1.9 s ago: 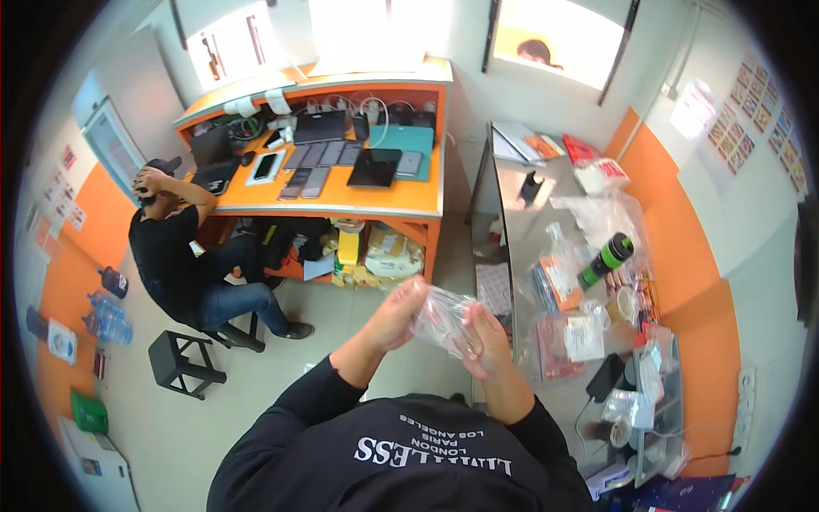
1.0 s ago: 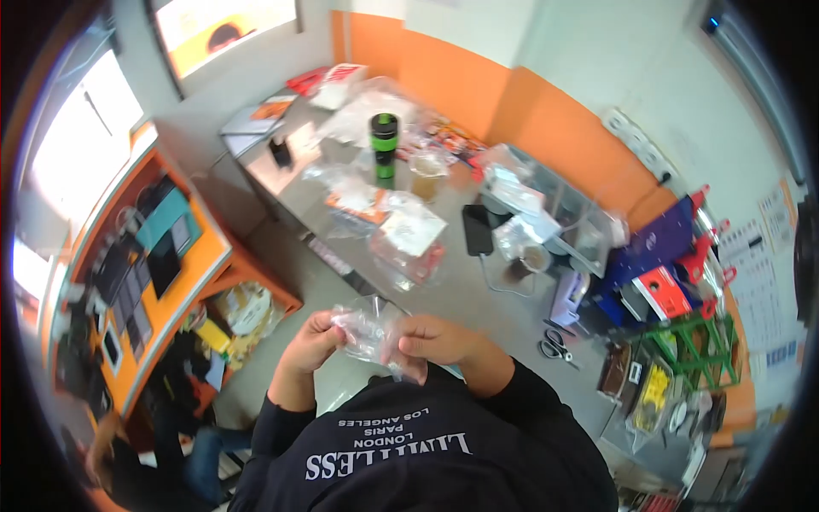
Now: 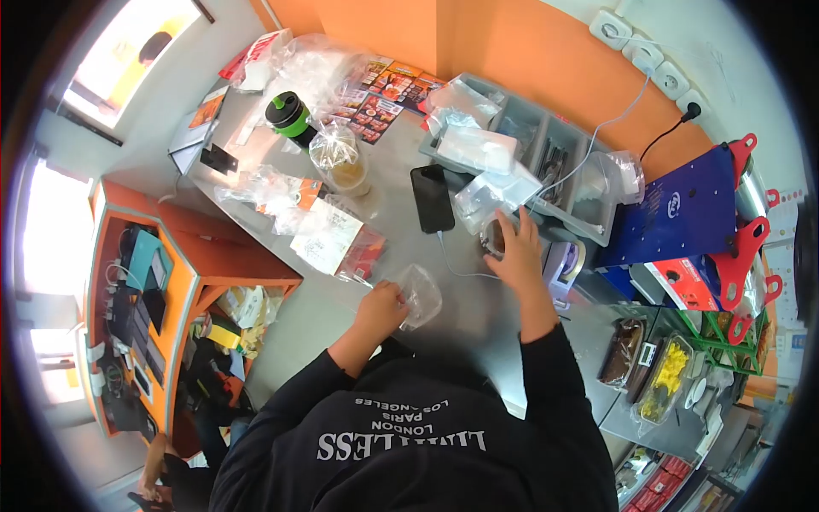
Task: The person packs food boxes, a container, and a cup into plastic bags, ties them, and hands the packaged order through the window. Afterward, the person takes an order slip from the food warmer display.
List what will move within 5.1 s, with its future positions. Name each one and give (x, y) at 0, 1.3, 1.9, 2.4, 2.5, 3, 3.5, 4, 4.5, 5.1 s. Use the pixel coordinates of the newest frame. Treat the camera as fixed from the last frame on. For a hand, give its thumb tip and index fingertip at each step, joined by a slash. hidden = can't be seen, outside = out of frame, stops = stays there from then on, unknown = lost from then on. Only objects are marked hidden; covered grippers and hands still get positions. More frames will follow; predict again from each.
small clear plastic bag: (417, 297) (413, 301) (409, 310) (412, 311) (410, 316) (409, 313) (402, 322) (386, 314) (405, 314) (404, 319)
plastic cup of dark drink: (496, 237) (416, 299) (405, 317) (388, 339) stops
left hand: (401, 305)/(396, 301) (383, 307)/(372, 299) (397, 318)/(401, 286) (389, 289)/(396, 260) (386, 283)/(393, 255) (373, 299)/(376, 273) (386, 314)/(388, 286) (374, 319)/(375, 298) (370, 315)/(367, 289) (383, 309)/(377, 295)
right hand: (492, 247)/(502, 215) (424, 274)/(429, 271) (435, 294)/(426, 283) (450, 333)/(448, 322) (443, 333)/(445, 325) (429, 327)/(432, 316) (427, 315)/(433, 297) (400, 309)/(400, 302) (480, 263)/(482, 255) (411, 307)/(427, 302)

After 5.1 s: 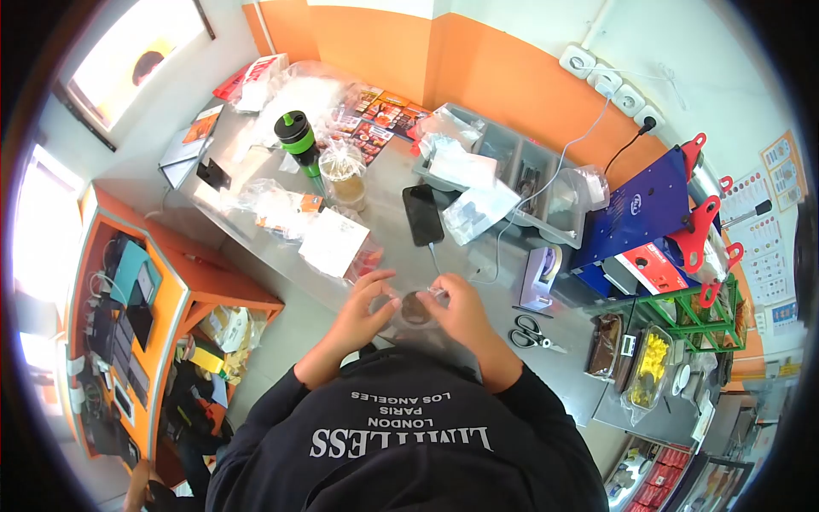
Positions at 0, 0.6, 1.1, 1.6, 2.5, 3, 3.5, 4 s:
left hand: (395, 302)/(389, 290) (414, 291)/(418, 292) (412, 294)/(408, 297) (413, 301)/(411, 296) (392, 313)/(387, 309) (391, 317)/(389, 310) (391, 317)/(380, 312) (383, 308)/(382, 304)
right hand: (421, 298)/(434, 294) (426, 284)/(426, 273) (417, 306)/(421, 302) (419, 293)/(416, 291) (444, 293)/(444, 287) (435, 296)/(438, 298) (448, 287)/(449, 297) (430, 296)/(432, 304)

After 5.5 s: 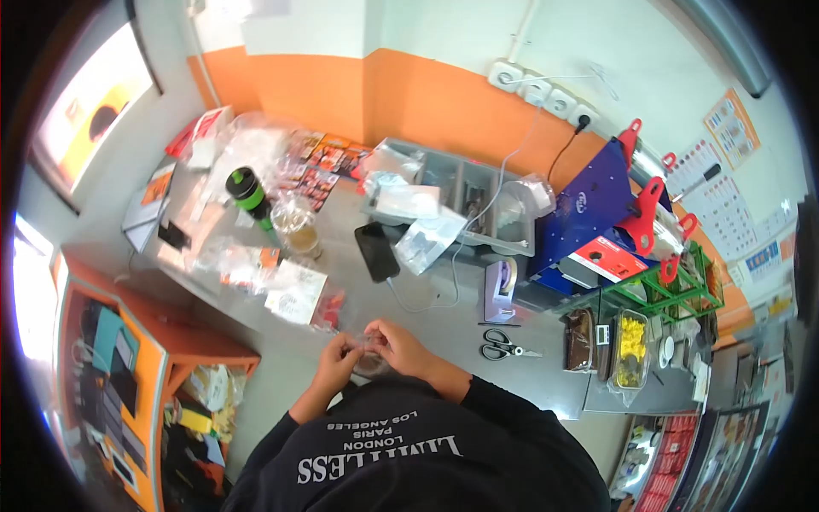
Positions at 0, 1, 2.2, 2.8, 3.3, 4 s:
small clear plastic bag: (369, 357) (273, 368) hidden hidden hidden hidden
plastic cup of dark drink: (369, 362) (257, 377) hidden hidden hidden hidden
left hand: (358, 354)/(357, 351) (257, 355)/(265, 345) (272, 296)/(261, 278) (257, 282)/(252, 273) (262, 279)/(260, 276) (261, 279)/(263, 278)
right hand: (370, 343)/(368, 334) (529, 229)/(532, 226) (311, 276)/(310, 275) (300, 294)/(298, 292) (308, 286)/(309, 285) (305, 291)/(306, 286)

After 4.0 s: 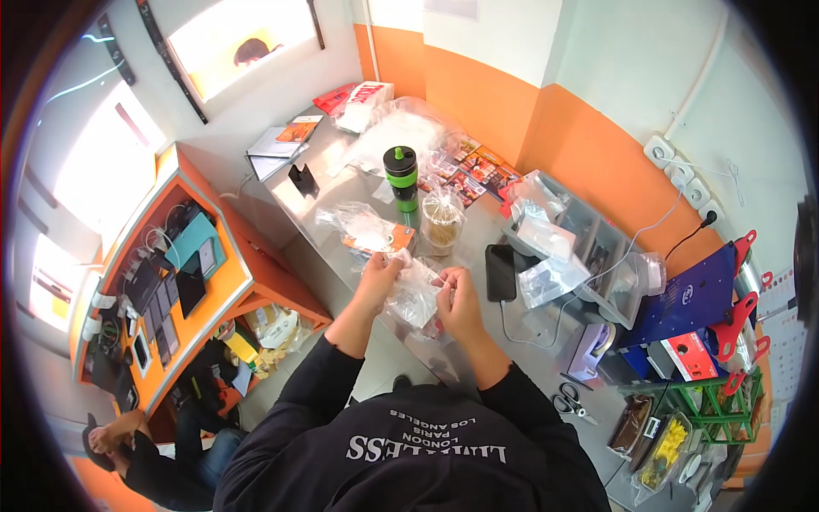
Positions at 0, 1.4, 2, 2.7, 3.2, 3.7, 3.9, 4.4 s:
thin white zip tie: (438, 282) (417, 263) (403, 257) (388, 250) stops
left hand: (397, 256)/(397, 257) (387, 267)/(396, 258) (384, 248)/(372, 239) (383, 255)/(379, 251) stops
right hand: (442, 285)/(446, 281) (420, 265)/(421, 265) (392, 246)/(397, 242) stops

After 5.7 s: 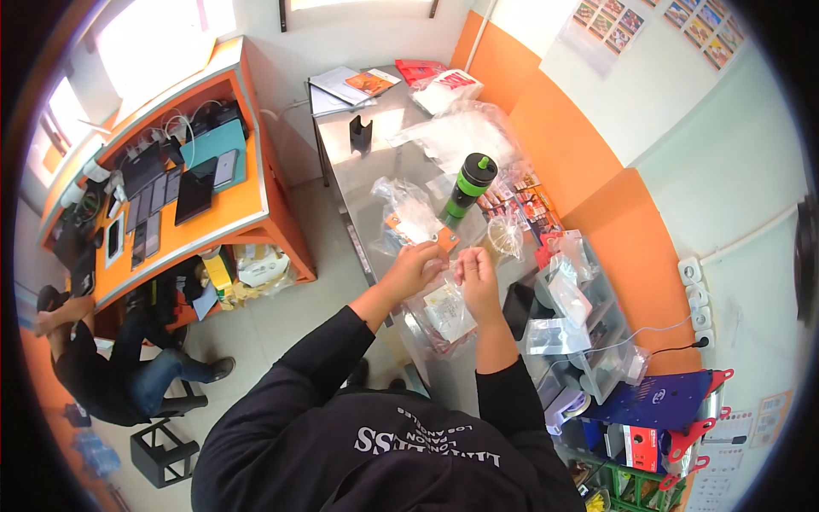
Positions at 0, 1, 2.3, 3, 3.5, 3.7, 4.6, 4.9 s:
small clear plastic bag: hidden (401, 280) (207, 101) (214, 104) (221, 91) (230, 91) (225, 84) (200, 75)
plastic cup of dark drink: hidden (399, 281) (205, 104) (213, 106) (220, 92) (228, 92) (224, 85) (198, 76)
bagged red food box with receipt: (447, 315) (435, 329) (227, 102) (231, 105) (241, 91) (249, 91) (244, 87) (221, 73)
left hand: (440, 265)/(442, 256) (256, 405)/(253, 398) (177, 157)/(186, 161) (183, 106)/(195, 110) (194, 91)/(205, 98) (201, 90)/(211, 98) (198, 133)/(209, 137) (187, 158)/(199, 162)
right hand: (464, 253)/(461, 257) (425, 283)/(423, 260) (233, 77)/(231, 66) (237, 81)/(235, 73) (247, 78)/(245, 71) (252, 79)/(251, 73) (243, 77)/(241, 72) (220, 65)/(217, 62)

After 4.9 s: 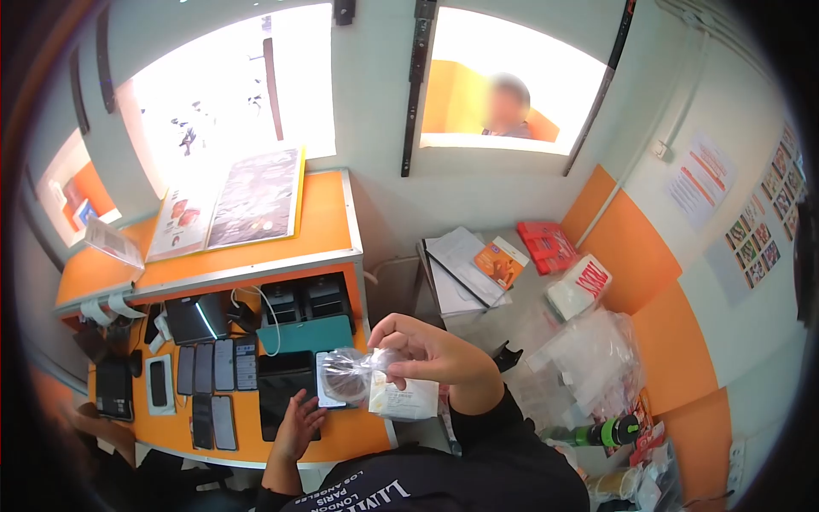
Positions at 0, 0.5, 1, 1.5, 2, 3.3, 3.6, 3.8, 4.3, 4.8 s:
small clear plastic bag: (347, 375) (288, 438) (289, 471) (274, 475) (271, 485) (212, 432) (197, 344) (184, 272) (204, 179) (206, 184)
plastic cup of dark drink: (343, 376) (285, 440) (288, 473) (273, 477) (272, 488) (212, 434) (197, 349) (184, 279) (203, 183) (206, 188)
bagged red food box with receipt: (403, 396) (340, 436) (314, 458) (306, 470) (303, 480) (254, 437) (231, 360) (221, 277) (238, 175) (251, 173)
thin white zip tie: hidden hidden hidden (331, 438) (328, 443) (270, 361) (236, 237) (218, 155) (227, 106) (222, 128)
left hand: (290, 398)/(304, 390) (275, 419)/(298, 407) (290, 441)/(318, 435) (273, 445)/(301, 436) (269, 450)/(293, 439) (262, 451)/(257, 416) (229, 390)/(185, 318) (206, 312)/(193, 250) (216, 188)/(197, 175) (218, 191)/(195, 189)
right hand: (391, 369)/(375, 344) (336, 418)/(311, 398) (317, 445)/(303, 436) (309, 441)/(293, 427) (302, 451)/(288, 435) (245, 397)/(225, 354) (202, 273)/(187, 238) (191, 183)/(185, 162) (216, 108)/(217, 101) (275, 199)/(280, 140)

